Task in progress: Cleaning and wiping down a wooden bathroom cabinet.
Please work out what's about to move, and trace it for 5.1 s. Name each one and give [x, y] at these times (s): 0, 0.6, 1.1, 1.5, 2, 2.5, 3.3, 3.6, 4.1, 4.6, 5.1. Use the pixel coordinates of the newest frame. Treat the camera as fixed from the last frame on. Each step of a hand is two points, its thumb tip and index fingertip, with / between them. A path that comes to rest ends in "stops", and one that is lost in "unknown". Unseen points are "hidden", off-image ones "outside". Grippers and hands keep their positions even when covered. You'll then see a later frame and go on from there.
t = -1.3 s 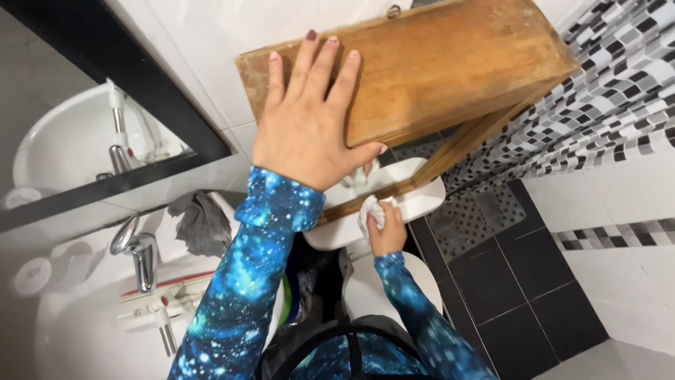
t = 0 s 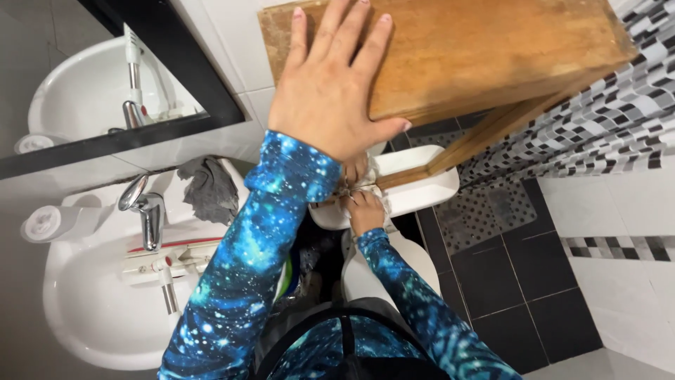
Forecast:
large crumpled white paper: [364, 195] [485, 134] [462, 151] [466, 199] [422, 252] [382, 236] [370, 248] [265, 253] [363, 347] [363, 346] [339, 345]
small white paper piece: hidden hidden hidden hidden hidden hidden hidden hidden [406, 243] [424, 279] [417, 335]
left hand: [402, 125]/[383, 14] [405, 127]/[391, 13] [401, 132]/[395, 24] [434, 186]/[462, 128] [391, 238]/[395, 218] [302, 230]/[317, 205] [292, 236]/[300, 224] [224, 251]/[230, 240] [364, 339]/[390, 312] [376, 342]/[392, 313] [348, 343]/[371, 320]
right hand: [352, 207]/[347, 199] [491, 134]/[536, 114] [457, 153]/[500, 140] [451, 208]/[502, 182] [482, 256]/[478, 232] [490, 248]/[477, 232] [460, 246]/[442, 234] [497, 244]/[497, 237] [446, 258]/[416, 249] [442, 262]/[450, 270] [437, 323]/[423, 309]

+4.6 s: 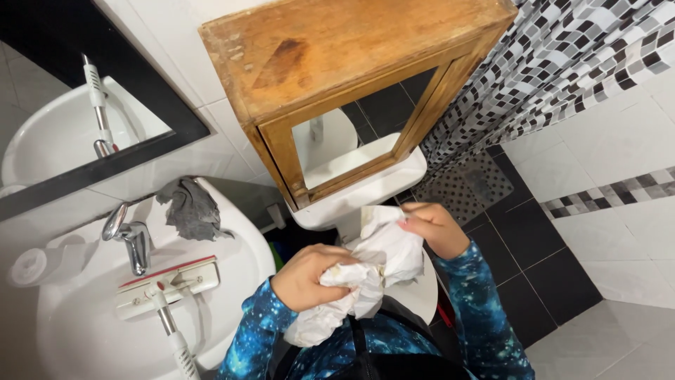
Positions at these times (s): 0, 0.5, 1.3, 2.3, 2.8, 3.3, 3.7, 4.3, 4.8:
large crumpled white paper: [335, 299] [313, 300] [342, 298] [213, 70] [212, 61] [213, 65] [211, 63] [206, 67] [210, 59]
small white paper piece: [392, 243] [386, 286] [376, 234] [335, 144] [432, 97] [328, 168] [342, 184] [336, 181] [368, 134]
left hand: [346, 292]/[358, 266] [321, 297]/[340, 275] [356, 273]/[362, 258] [307, 65]/[315, 37] [305, 59]/[313, 30] [311, 67]/[316, 32] [311, 65]/[316, 31] [308, 65]/[313, 32] [300, 63]/[308, 36]
right hand: [405, 224]/[415, 231] [401, 271]/[390, 263] [376, 233]/[369, 210] [313, 161]/[317, 142] [423, 105]/[446, 94] [326, 174]/[321, 170] [338, 199]/[334, 193] [328, 193]/[325, 189] [361, 148]/[358, 143]

